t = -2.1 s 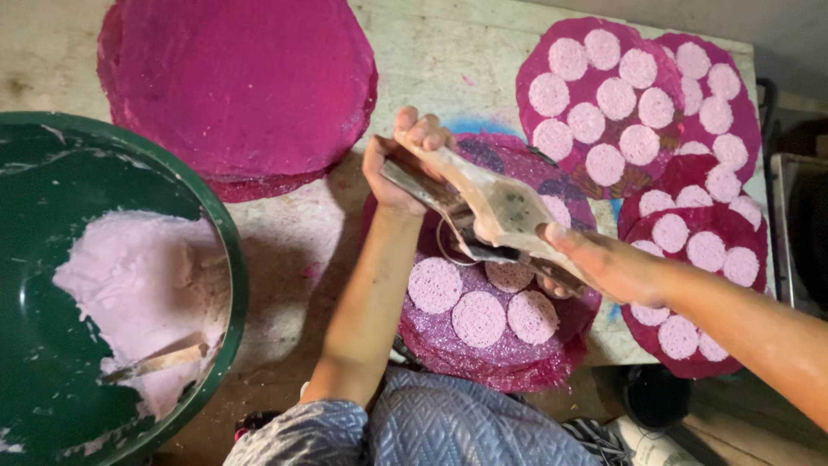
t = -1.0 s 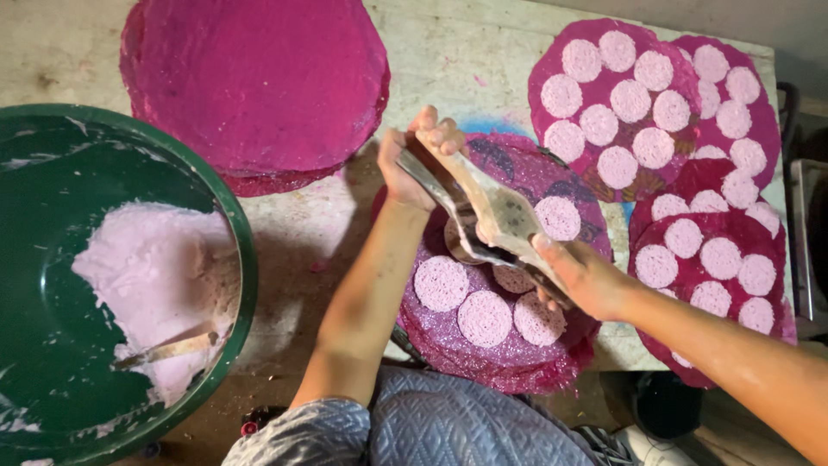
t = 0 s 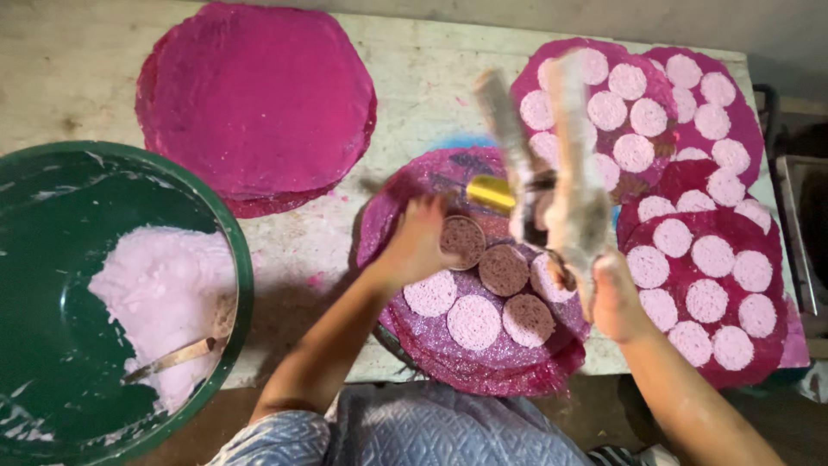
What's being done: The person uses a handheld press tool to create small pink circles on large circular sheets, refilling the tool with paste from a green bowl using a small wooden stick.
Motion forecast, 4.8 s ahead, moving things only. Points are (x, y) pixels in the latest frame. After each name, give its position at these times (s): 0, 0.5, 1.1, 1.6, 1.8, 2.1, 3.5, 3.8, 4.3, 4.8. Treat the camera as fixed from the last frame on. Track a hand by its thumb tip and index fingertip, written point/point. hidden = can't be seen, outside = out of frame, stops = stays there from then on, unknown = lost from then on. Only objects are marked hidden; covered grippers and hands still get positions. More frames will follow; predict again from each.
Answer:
handheld lever press with brass nozzle: (556, 207) (672, 250) (559, 230) (509, 188) (517, 194) (517, 174) (574, 182) (652, 235) (697, 286) outside
white ring mold: (459, 242) (485, 199) (490, 211) (490, 211) (490, 211) (490, 211) (490, 211) (493, 211) (455, 205) (433, 190)
left hand: (464, 258)/(449, 191) (490, 227)/(478, 154) (467, 130)/(529, 132) (410, 105)/(430, 126) (426, 122)/(441, 136) (431, 99)/(441, 117) (503, 216)/(478, 149) (501, 240)/(484, 173) (473, 232)/(438, 153) outside/(481, 406)
right hand: (615, 263)/(555, 271) (718, 311)/(640, 263) (614, 261)/(572, 294) (543, 197)/(549, 239) (553, 200)/(562, 236) (552, 187)/(555, 209) (618, 235)/(563, 224) (675, 288)/(607, 277) (708, 351)/(646, 320) outside/(541, 461)

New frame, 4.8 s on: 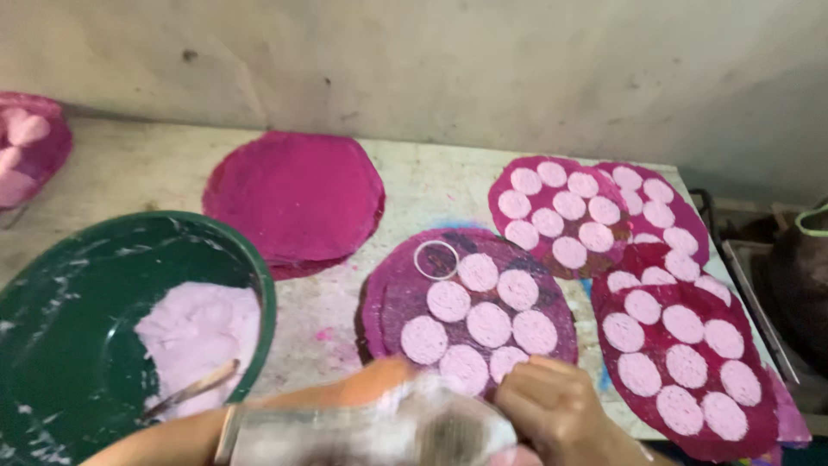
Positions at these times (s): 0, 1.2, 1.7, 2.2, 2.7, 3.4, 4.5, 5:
handheld lever press with brass nozzle: (420, 427) outside outside outside (7, 350) outside outside (79, 382)
small wooden stick: (192, 390) (192, 390) (168, 347) (219, 386) (130, 321) (60, 328) (185, 343) (198, 344)
left hand: (431, 421)/(462, 374) outside/(15, 372) outside outside (13, 374)/(5, 296) (12, 347)/(2, 292) outside (125, 432)/(154, 362)
right hand: (487, 449)/(506, 398) (70, 285)/(29, 252) (161, 347)/(171, 337) (204, 400)/(185, 391) (65, 328)/(81, 321) outside (121, 369)/(126, 342) (94, 324)/(111, 243)

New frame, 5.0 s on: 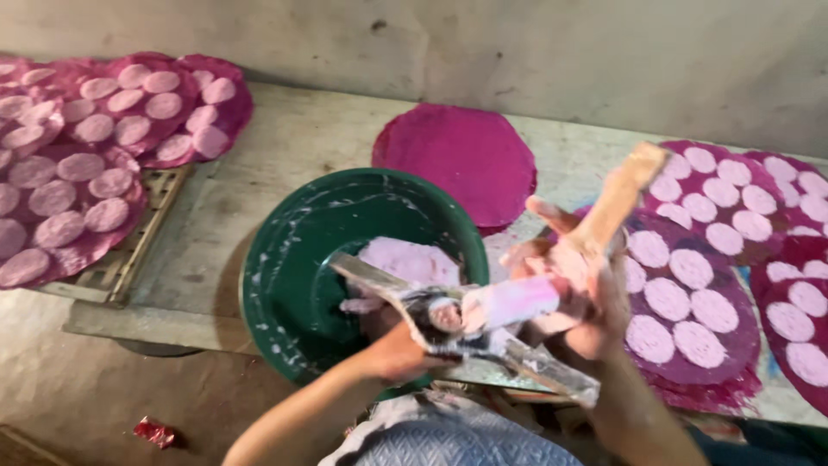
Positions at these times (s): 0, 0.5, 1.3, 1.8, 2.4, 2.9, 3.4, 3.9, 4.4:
handheld lever press with brass nozzle: (472, 315) (633, 354) (758, 299) (701, 284) (633, 265) (642, 257) (630, 267) (641, 263) (730, 264)
white ring mold: (610, 233) (610, 233) (610, 233) (610, 233) (610, 233) (610, 233) (610, 233) (610, 233) (611, 295)
round purple mesh sheet with pink circles: (662, 295) (662, 295) (640, 312) (663, 293) stops
stack of dark red and purple mesh sheets: (660, 308) (660, 308) (635, 319) (661, 306) stops
left hand: (465, 361)/(477, 308) (640, 368)/(654, 356) (544, 277)/(533, 266) (618, 213)/(651, 183) (535, 220)/(549, 218) (552, 211)/(565, 212) (539, 217)/(556, 219) (549, 210)/(569, 213) (630, 317)/(606, 261)
right hand: (602, 265)/(549, 205) (681, 394)/(693, 315) (776, 381)/(749, 370) (747, 309)/(716, 350) (675, 272)/(680, 319) (683, 268)/(682, 295) (669, 276)/(674, 318) (671, 276)/(671, 306) (793, 312)/(713, 291)

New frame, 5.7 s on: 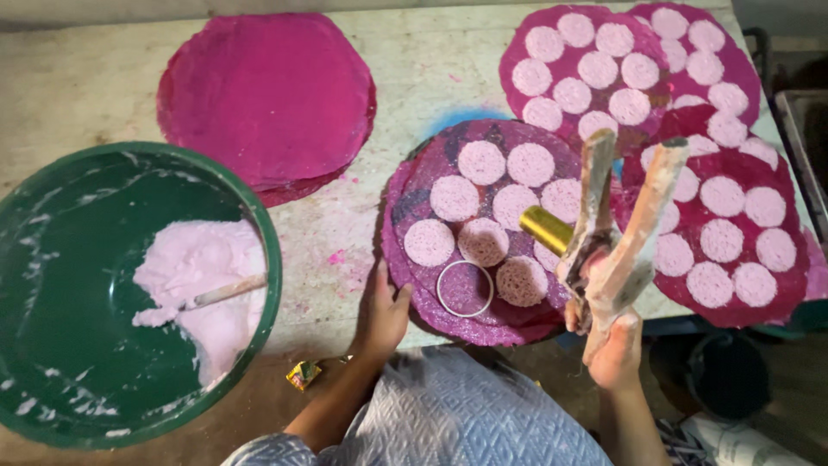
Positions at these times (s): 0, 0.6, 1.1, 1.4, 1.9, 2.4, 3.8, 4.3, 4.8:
handheld lever press with brass nozzle: (608, 259) (464, 234) (426, 225) (447, 224) (427, 219) (449, 210) (583, 223) (599, 240) (379, 162)
white ring mold: (464, 289) (464, 289) (464, 289) (464, 289) (464, 289) (464, 289) (434, 241) (437, 246) (346, 284)
left hand: (412, 283)/(382, 250) (325, 169)/(386, 148) (292, 178)/(324, 193) (327, 186)/(349, 197) (308, 171)/(333, 185) (331, 159)/(352, 172) (422, 271)/(436, 238) (448, 277)/(420, 214) (359, 314)/(305, 272)
right hand: (638, 324)/(584, 293) (521, 237)/(521, 286) (465, 229)/(491, 261) (476, 226)/(503, 250) (462, 223)/(478, 247) (479, 209)/(495, 234) (607, 277)/(560, 290) (617, 288)/(572, 300) (401, 216)/(427, 197)

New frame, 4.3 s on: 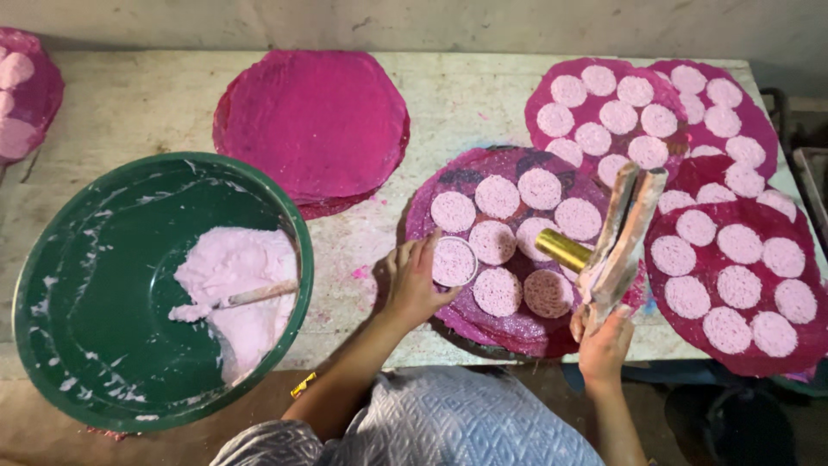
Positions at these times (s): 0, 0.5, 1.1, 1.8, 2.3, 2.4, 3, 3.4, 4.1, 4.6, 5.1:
handheld lever press with brass nozzle: (611, 259) (402, 178) (324, 201) (324, 201) (324, 201) (324, 201) (324, 201) (324, 201) (324, 201) (340, 183) (404, 111)
white ring mold: (453, 261) (362, 294) (358, 306) (326, 310) (326, 310) (326, 310) (326, 310) (326, 310) (355, 302) (380, 288) (478, 254)
round purple mesh sheet with pink circles: (517, 243) (517, 243) (523, 250) (503, 255) (524, 253) (531, 259) (775, 257) (749, 230) (716, 203) stops
left hand: (462, 288)/(437, 225) (374, 319)/(327, 275) (380, 307)/(374, 280) (420, 237)/(410, 226) (442, 226)/(434, 222) (455, 219)/(446, 215) (663, 198)/(655, 195) (643, 173)/(627, 173) (418, 310)/(396, 299) (378, 322)/(377, 316) (470, 280)/(478, 261)
right hand: (628, 306)/(584, 318) (420, 227)/(445, 211) (432, 211)/(442, 188) (607, 251)/(617, 250) (627, 246)/(633, 242) (637, 243)/(644, 239) outside outside (630, 256)/(650, 231) (365, 218)/(370, 198) (444, 161)/(451, 157)

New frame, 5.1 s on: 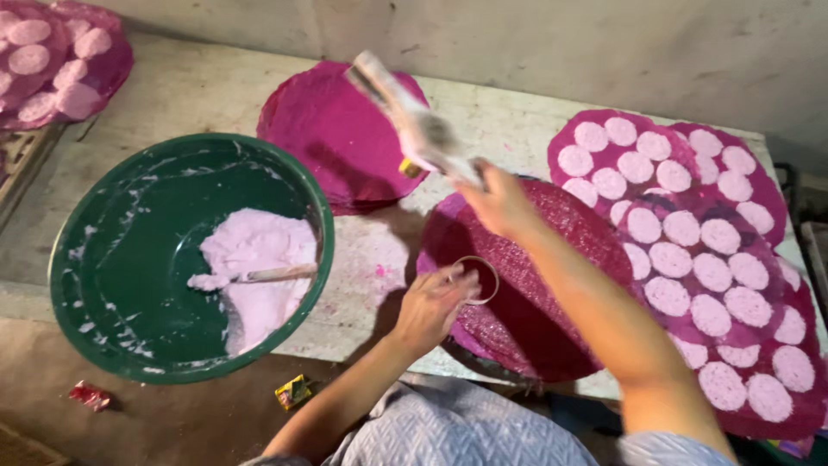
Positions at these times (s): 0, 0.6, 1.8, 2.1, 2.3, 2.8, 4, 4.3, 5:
handheld lever press with brass nozzle: (424, 136) (511, 420) (99, 265) (116, 259) (120, 258) (126, 250) (157, 250) (138, 250) (145, 242)
small wooden stick: (278, 273) (278, 273) (229, 263) (219, 234) (228, 255) (249, 310) (70, 248) (45, 243) (72, 218)
left hand: (462, 298)/(472, 281) outside/(539, 426) (67, 268)/(58, 234) (84, 254)/(36, 220) (80, 251)/(45, 227) (83, 247)/(54, 222) (109, 256)/(123, 232) (75, 246)/(107, 219) (92, 220)/(120, 191)
right hand: (454, 184)/(461, 183) (596, 431)/(575, 362) (252, 272)/(248, 250) (253, 237)/(259, 238) (231, 250)/(233, 241) (255, 308)/(273, 296) (111, 259)/(99, 243) (87, 255)/(75, 232) (129, 226)/(120, 210)

